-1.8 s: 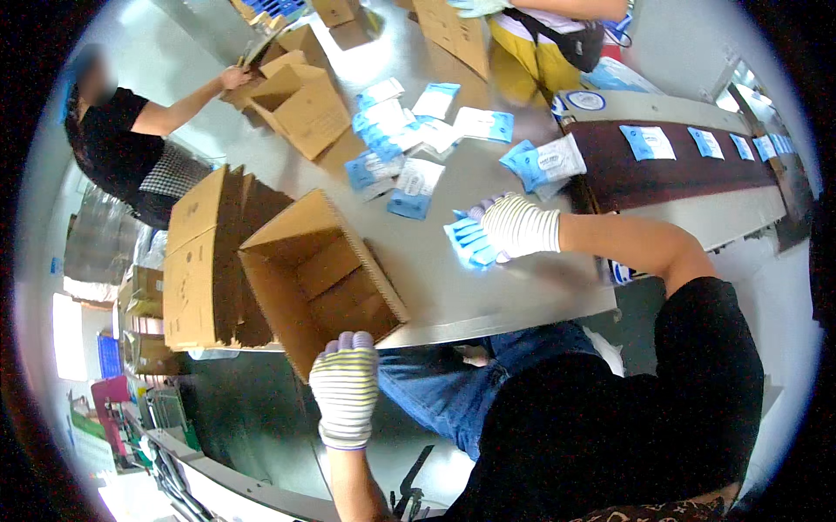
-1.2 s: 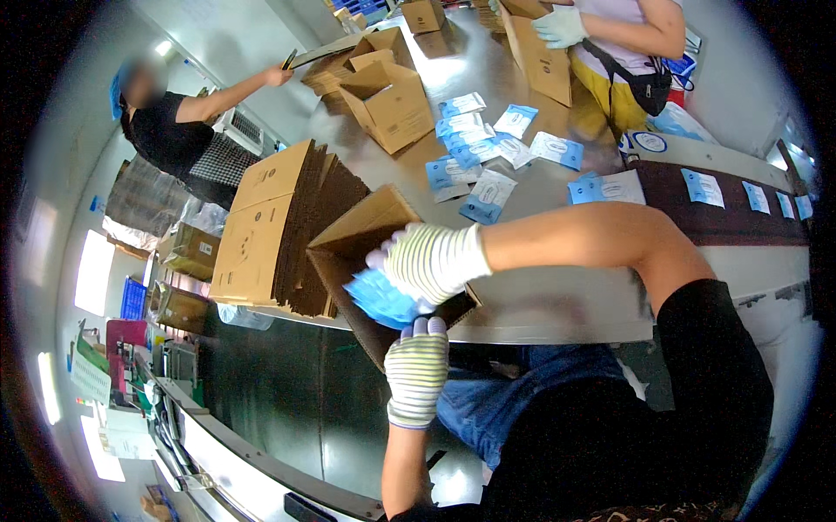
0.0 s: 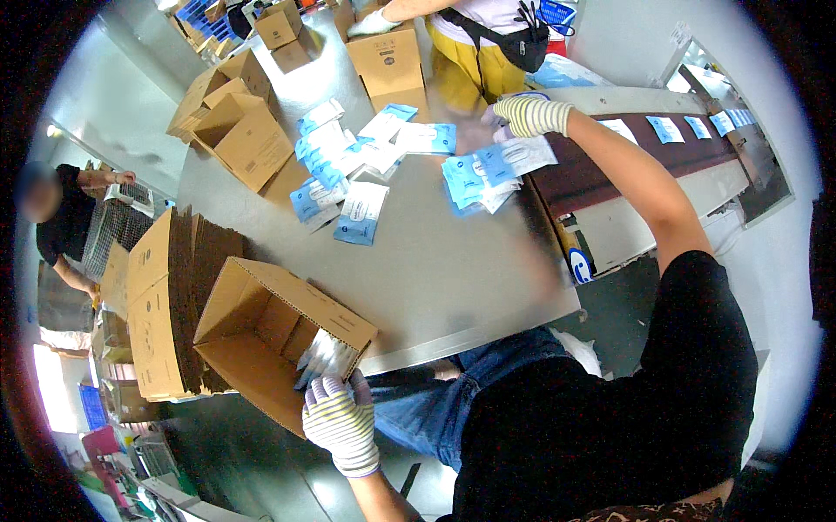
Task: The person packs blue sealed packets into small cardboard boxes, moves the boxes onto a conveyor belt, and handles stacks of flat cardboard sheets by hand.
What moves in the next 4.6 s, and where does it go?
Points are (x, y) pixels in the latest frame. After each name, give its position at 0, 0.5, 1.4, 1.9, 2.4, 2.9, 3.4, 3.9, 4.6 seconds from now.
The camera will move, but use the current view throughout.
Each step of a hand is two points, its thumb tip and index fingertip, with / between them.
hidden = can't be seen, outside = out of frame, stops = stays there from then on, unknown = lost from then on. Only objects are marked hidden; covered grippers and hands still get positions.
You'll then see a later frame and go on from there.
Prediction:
small cardboard box: (283, 342) (281, 339) (270, 363) (278, 346) (279, 341) stops
bunch of blue packets: (481, 180) (439, 263) (259, 396) (287, 350) (289, 336) (296, 338) (300, 343) (302, 337) (297, 336)
bunch of blue packets: (361, 213) (361, 213) (361, 213) (361, 213) (358, 229) (436, 284) (449, 285) (594, 140) (484, 208)
left hand: (351, 372)/(337, 383) (365, 370)/(346, 377) (374, 378)/(362, 381) (370, 366)/(354, 386) (366, 371)/(355, 388) (356, 365)/(343, 385) (352, 368)/(338, 387) (356, 366)/(343, 385) (358, 367)/(345, 383)
right hand: (498, 137)/(491, 125) (458, 259)/(449, 233) (296, 341)/(247, 314) (422, 248)/(405, 230) (372, 222)/(368, 212) (422, 274)/(420, 262) (449, 294)/(427, 262) (598, 149)/(583, 122) (501, 215)/(490, 194)

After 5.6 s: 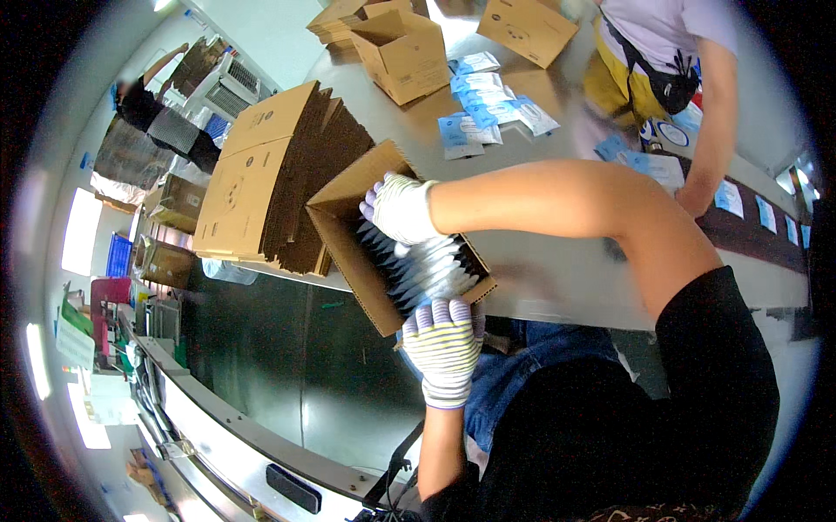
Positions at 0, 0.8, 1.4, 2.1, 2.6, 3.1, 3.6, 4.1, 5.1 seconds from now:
small cardboard box: (396, 244) (383, 100) (391, 49) stops
small cardboard box: (255, 172) (255, 172) (255, 163) (429, 231) (464, 236) (458, 236) (384, 218) (442, 222) (404, 231)
bunch of blue packets: (389, 240) (391, 79) hidden hidden hidden hidden hidden hidden hidden
bunch of blue packets: hidden hidden hidden hidden hidden hidden hidden (495, 90) (468, 89)
left hand: (475, 303)/(459, 309) (286, 254)/(254, 225) (283, 235)/(273, 212) (278, 305)/(253, 298) (424, 280)/(427, 256) (466, 229)/(465, 217) (336, 289)/(331, 272) (367, 313)/(350, 297) (434, 313)/(405, 306)
right hand: (389, 245)/(379, 206) (392, 130)/(399, 115) (440, 214)/(434, 190) (587, 153)/(541, 148) (530, 179)/(509, 138) (510, 231)/(539, 216) (493, 162)/(509, 102) (460, 275)/(460, 222) (442, 116)/(455, 95)

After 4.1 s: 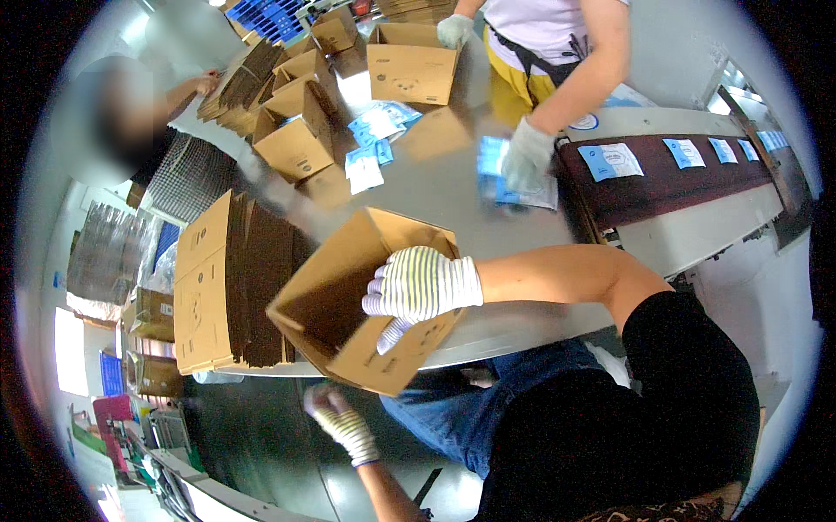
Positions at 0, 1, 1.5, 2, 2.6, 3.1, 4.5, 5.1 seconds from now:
small cardboard box: (366, 300) (330, 307) (326, 302) (329, 302) (335, 306) (341, 295) (346, 317) (344, 319)
bunch of blue packets: (366, 167) (365, 158) (385, 217) (447, 262) (414, 266) stops
bunch of blue packets: hidden (536, 191) (536, 191) (536, 191) (536, 191) (518, 216) (395, 339) (393, 341)
bunch of blue packets: hidden hidden hidden hidden hidden hidden (524, 192) (491, 241)
left hand: (333, 394)/(313, 384) (383, 383)/(355, 385) (382, 374)/(352, 376) (375, 361)/(349, 369) (371, 364)/(348, 373) (382, 346)/(359, 354) (415, 369)/(400, 378) (411, 370)/(397, 380)
right hand: (384, 349)/(374, 300) (353, 190)/(359, 165) (408, 254)/(378, 232) (479, 284)/(477, 253) (461, 214)/(456, 182) (534, 234)/(526, 198) (540, 150)/(534, 139) (519, 250)/(499, 219)

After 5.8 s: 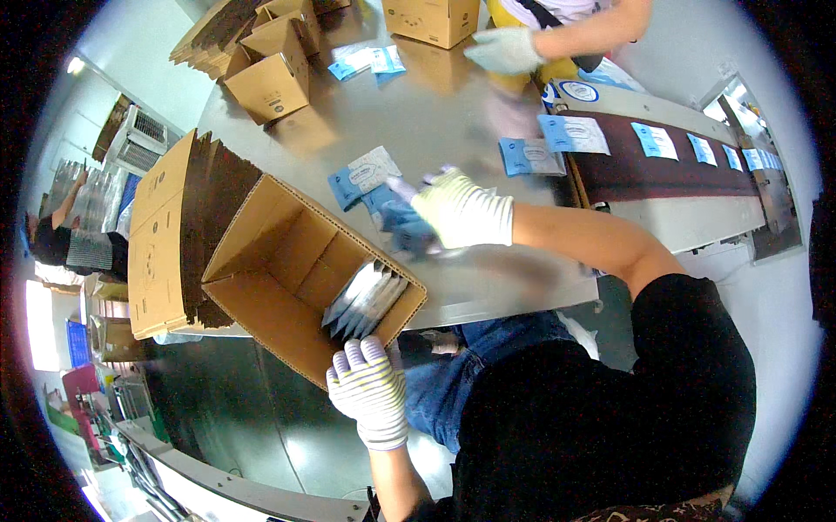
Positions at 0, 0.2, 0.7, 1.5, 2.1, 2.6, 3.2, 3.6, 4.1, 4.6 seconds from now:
small cardboard box: (311, 278) (312, 276) (315, 270) (319, 272) (331, 260) (329, 261) (328, 258) (322, 262) (323, 312) (327, 262)
bunch of blue packets: (392, 213) (392, 213) (391, 210) (391, 208) (438, 251) (496, 216) (550, 137) (512, 186) (310, 250) (313, 236)
bunch of blue packets: (418, 224) (449, 206) (393, 147) (339, 270) (331, 274) (329, 277) (331, 273) (332, 267) (339, 266) (347, 265)
right hand: (431, 237)/(407, 184) (457, 192)/(435, 203) (393, 231)/(364, 186) (396, 244)/(384, 226) (456, 275)/(446, 229) (501, 232)/(504, 204) (551, 142)/(551, 119) (528, 206)/(511, 170) (352, 278)/(296, 237) (283, 150)/(287, 138)

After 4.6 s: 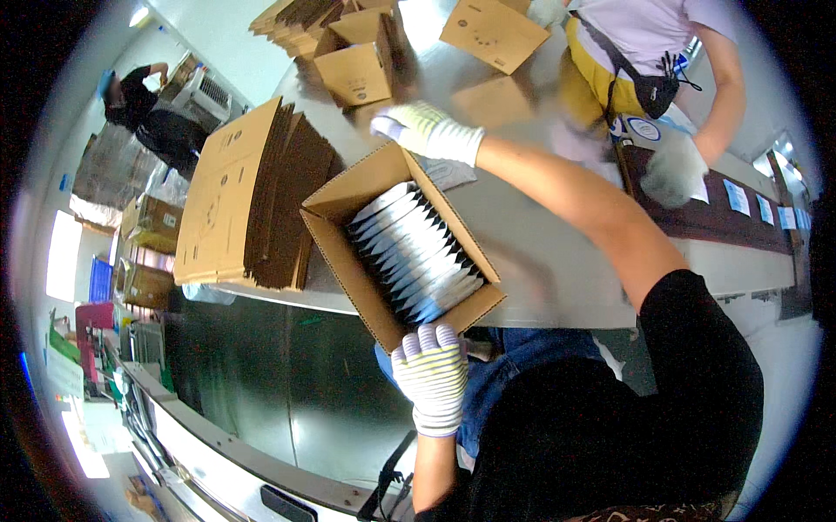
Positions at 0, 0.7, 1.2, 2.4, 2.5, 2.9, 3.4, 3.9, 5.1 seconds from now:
small cardboard box: (401, 245) (360, 152) (370, 38) stops
small cardboard box: (225, 196) (225, 196) (232, 191) (372, 263) (380, 268) (383, 284) (392, 267) (388, 315) (356, 221)
bunch of blue packets: (389, 219) (366, 122) hidden hidden hidden hidden hidden hidden hidden
bunch of blue packets: (436, 287) (366, 168) hidden hidden hidden hidden hidden hidden hidden
bunch of blue packets: (411, 254) (366, 145) hidden hidden hidden hidden hidden hidden hidden
left hand: (453, 335)/(438, 336) (338, 201)/(321, 166) (257, 259)/(230, 231) (291, 390)/(269, 369) (297, 371)/(275, 352) (257, 341)/(224, 355) (358, 316)/(352, 280) (408, 284)/(407, 283) (340, 308)/(311, 295)
right hand: (371, 137)/(373, 127) (361, 215)/(352, 215) (361, 129)/(360, 110) (446, 130)/(444, 98) (438, 123)/(437, 110) (450, 220)/(450, 214) (449, 209)/(421, 156) (478, 289)/(443, 233) (414, 186)/(433, 122)

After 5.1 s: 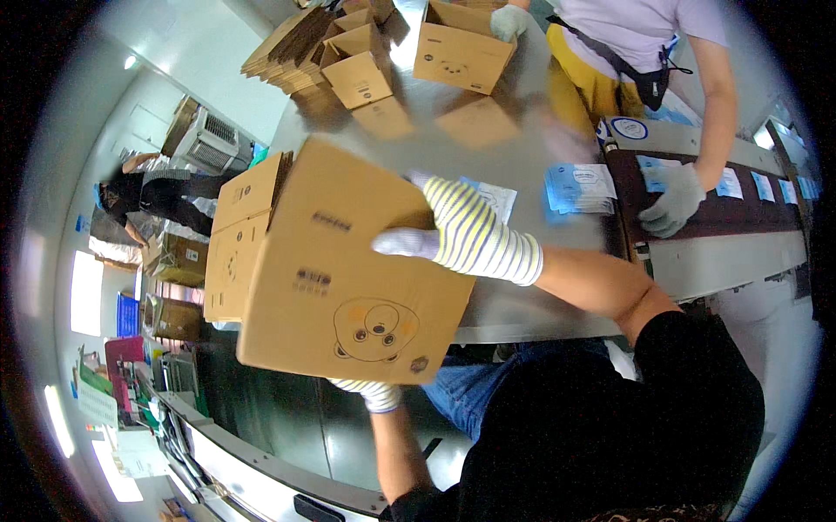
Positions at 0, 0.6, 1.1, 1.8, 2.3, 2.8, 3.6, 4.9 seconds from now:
small cardboard box: (353, 268) (379, 291) (357, 278) (356, 291) (352, 299) (355, 298) (364, 277) (388, 286)
blue and white packet: (489, 198) (489, 198) (489, 198) (477, 266) (507, 266) (537, 218) (520, 305) (429, 309)
left hand: (349, 341)/(324, 331) (349, 369)/(318, 339) (390, 347)/(370, 349) (397, 326)/(379, 350) (379, 331)/(366, 359) (378, 331)/(366, 359) (419, 326)/(400, 343) (455, 345)/(431, 353)
right hand: (384, 250)/(399, 183) (407, 334)/(401, 296) (413, 200)/(417, 177) (474, 283)/(472, 251) (509, 287)/(509, 243) (529, 210)/(526, 216) (540, 311)/(525, 276) (547, 243)/(536, 223)

